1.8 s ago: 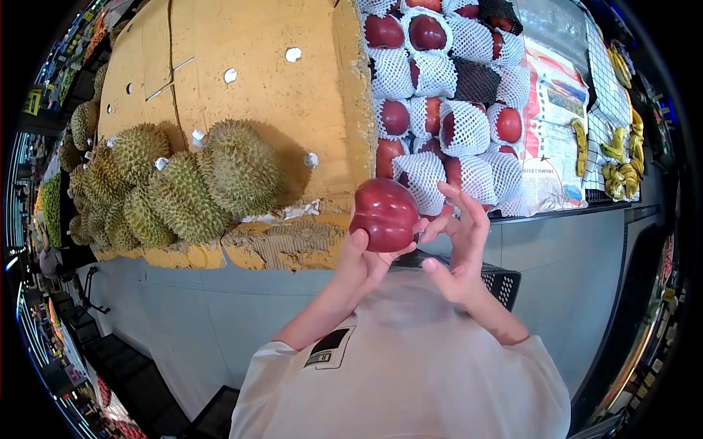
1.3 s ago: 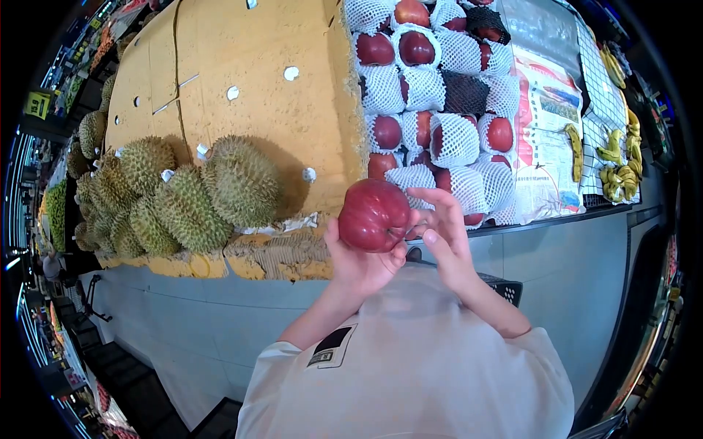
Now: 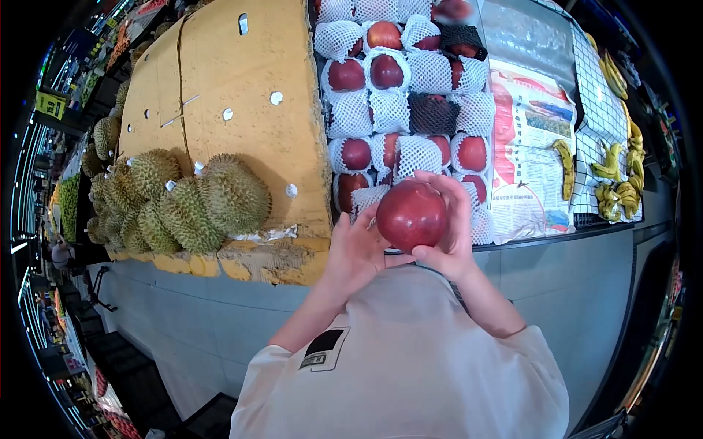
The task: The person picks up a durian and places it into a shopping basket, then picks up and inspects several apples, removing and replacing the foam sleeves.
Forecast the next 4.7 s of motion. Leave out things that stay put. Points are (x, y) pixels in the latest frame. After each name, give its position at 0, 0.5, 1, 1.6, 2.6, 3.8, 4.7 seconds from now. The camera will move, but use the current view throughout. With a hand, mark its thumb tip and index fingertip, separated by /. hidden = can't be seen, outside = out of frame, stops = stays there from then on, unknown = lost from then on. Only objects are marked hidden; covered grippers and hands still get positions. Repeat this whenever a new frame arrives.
red apple: (412, 215) (386, 229) (414, 222) (379, 228) (400, 257) (365, 174) (370, 173)
left hand: (349, 213)/(385, 202) (364, 230)/(376, 193) (354, 232)/(345, 187) (380, 250)/(372, 197) (391, 282)/(380, 236) (363, 266)/(356, 236) (290, 255)/(285, 239)
right hand: (425, 244)/(436, 178) (436, 215)/(418, 198) (442, 216)/(403, 198) (434, 223)/(415, 194) (407, 269)/(403, 218) (370, 181)/(356, 153) (352, 244)/(327, 246)

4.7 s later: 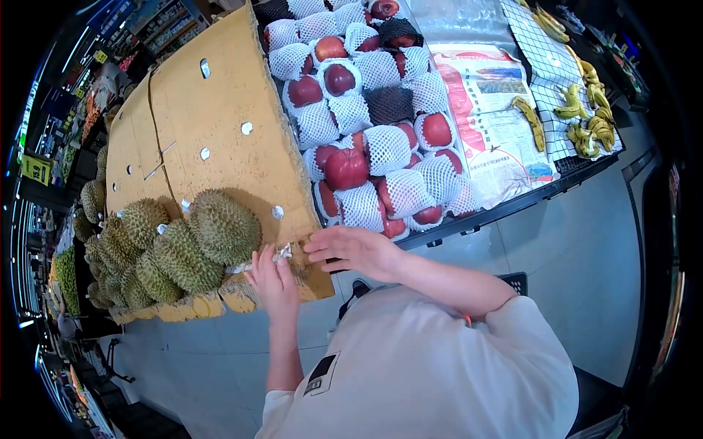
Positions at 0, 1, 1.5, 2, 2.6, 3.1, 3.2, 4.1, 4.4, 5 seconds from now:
red apple: (384, 149) (400, 126) (383, 228) (388, 230) (402, 235) (398, 248) (397, 251) (385, 248) stops
white foam net sleeve: (388, 149) (405, 133) (383, 224) (386, 229) (397, 239) (399, 248) (398, 249) (388, 253) stops
left hand: (285, 264)/(278, 250) (381, 248)/(375, 220) (360, 250)/(351, 204) (353, 245)/(354, 214) (356, 262)/(350, 232) (357, 272)/(356, 232) (361, 274)/(355, 229) (398, 286)/(356, 216) (398, 287)/(358, 218) unknown
right hand: (341, 231)/(318, 241) (398, 148)/(405, 107) (398, 270)/(381, 178) (380, 274)/(387, 190) (403, 287)/(394, 198) (408, 293)/(396, 202) (405, 295)/(395, 204) (406, 278)/(387, 201) (407, 279)/(389, 201) unknown

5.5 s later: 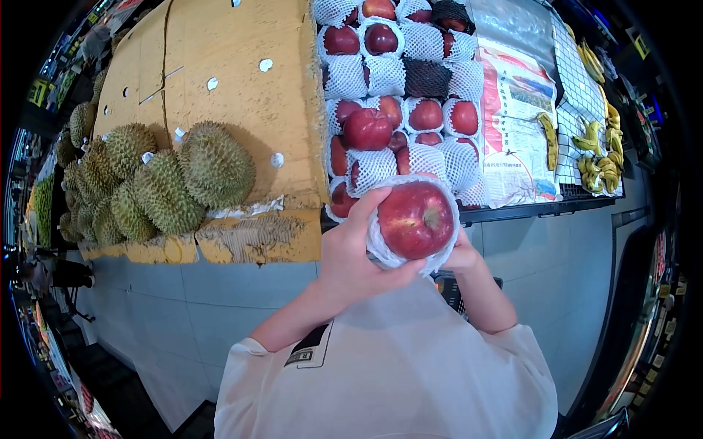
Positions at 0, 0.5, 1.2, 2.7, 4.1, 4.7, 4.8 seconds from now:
red apple: (415, 219) (397, 219) (371, 210) (428, 205) (408, 233) (382, 238) (380, 239)
white foam net sleeve: (413, 227) (421, 216) (427, 197) (437, 121) stops
left hand: (420, 260)/(389, 187) (411, 253)/(386, 183) (382, 252)/(364, 184) (355, 203)/(412, 216) (391, 281)/(365, 194) (342, 221)/(396, 214) (337, 222)/(395, 211)
right hand: (423, 265)/(418, 177) (414, 246)/(427, 176) (449, 192)/(447, 184) (443, 222)/(428, 176) (425, 198)/(391, 204) (466, 227)/(424, 179) (472, 213)/(427, 181)

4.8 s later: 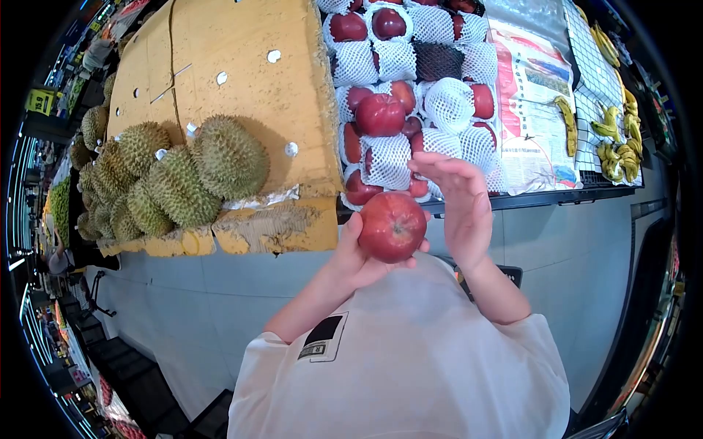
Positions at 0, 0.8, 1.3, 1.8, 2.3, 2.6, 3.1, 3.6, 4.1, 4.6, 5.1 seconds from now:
red apple: (392, 227) (420, 214) (405, 212) (400, 219) (452, 198) (381, 214) (388, 206) (433, 206) (442, 220) (482, 225) (505, 235)
white foam net sleeve: (449, 104) (449, 104) (449, 104) (449, 104) (449, 104) (449, 104) (449, 104) (449, 104) (449, 104) (457, 105) (439, 145)
left hand: (347, 211)/(409, 198) (353, 201)/(357, 164) (368, 201)/(410, 192) (338, 201)/(410, 190) (341, 193)/(394, 172) (345, 191)/(390, 183) (398, 236)/(375, 167) (378, 208)/(382, 179) (453, 249)/(450, 183) (458, 93)/(442, 91) (427, 145)/(433, 119)
right hand: (486, 200)/(438, 166) (446, 187)/(403, 192) (400, 250)/(416, 171) (396, 258)/(409, 174) (455, 200)/(457, 161) (430, 203)/(432, 177) (445, 186)/(416, 182) (461, 195)/(433, 170) (472, 203)/(432, 179) (517, 228)/(480, 195) (535, 257)/(492, 179)

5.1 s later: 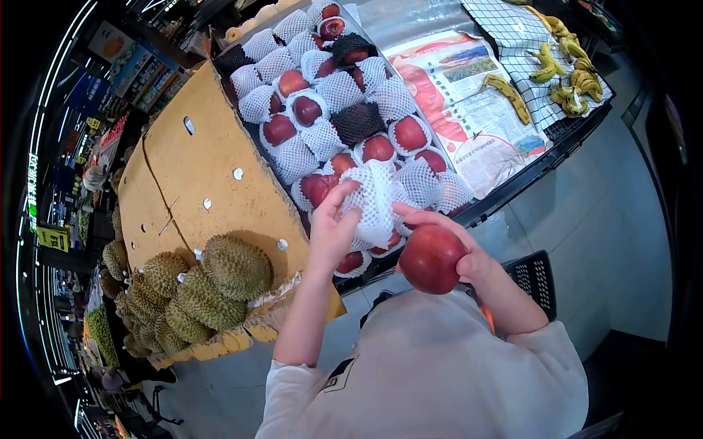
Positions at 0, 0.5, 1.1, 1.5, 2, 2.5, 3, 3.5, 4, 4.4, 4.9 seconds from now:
red apple: (433, 258) (407, 276) (422, 276) (405, 248) (398, 252) (403, 242) (373, 243) (367, 246) (392, 261) (392, 242) (357, 163)
white foam net sleeve: (370, 203) (365, 223) (361, 240) (354, 251) (373, 251) (395, 241) (362, 240) (371, 256) (392, 269) (389, 244) (354, 164)
left hand: (357, 210)/(356, 185) (358, 235)/(360, 240) (321, 224)/(332, 220) (312, 232)/(338, 221) (347, 245)/(361, 232) (381, 275)/(364, 245) (395, 278)/(353, 232) (386, 291)/(335, 230) (372, 275)/(368, 242) (368, 253)/(349, 227) (356, 251)/(338, 232)
right hand: (465, 266)/(408, 215) (418, 301)/(375, 246) (450, 293)/(382, 246) (428, 242)/(396, 220) (389, 291)/(389, 211) (387, 272)/(404, 214) (387, 271)/(382, 220) (407, 261)/(403, 258) (393, 309)/(390, 226) (385, 276)/(381, 217) (368, 182)/(336, 147)

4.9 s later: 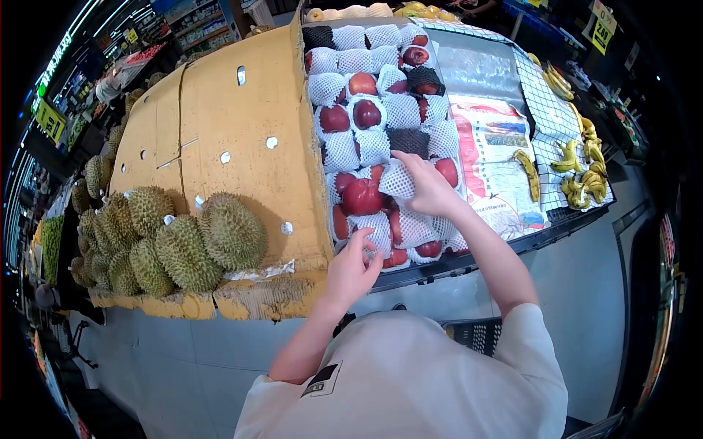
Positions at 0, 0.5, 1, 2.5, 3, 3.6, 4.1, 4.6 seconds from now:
red apple in white foam sleeve: (445, 223) (445, 223) (445, 223) (472, 186) (490, 210) (484, 236) (474, 246) (470, 234)
left hand: (380, 256)/(369, 232) (370, 250)/(364, 244) (370, 267)/(372, 266) (431, 258)/(437, 239) (453, 254)/(454, 229) (479, 251)/(458, 216) (446, 230)/(452, 224) (434, 223)/(443, 215)
right hand: (409, 199)/(396, 157) (406, 193)/(399, 159) (455, 264)/(445, 276) (473, 203)/(474, 176) (494, 229)/(489, 194) (490, 230)/(487, 212) (486, 224)/(478, 218) (481, 256)/(488, 212)

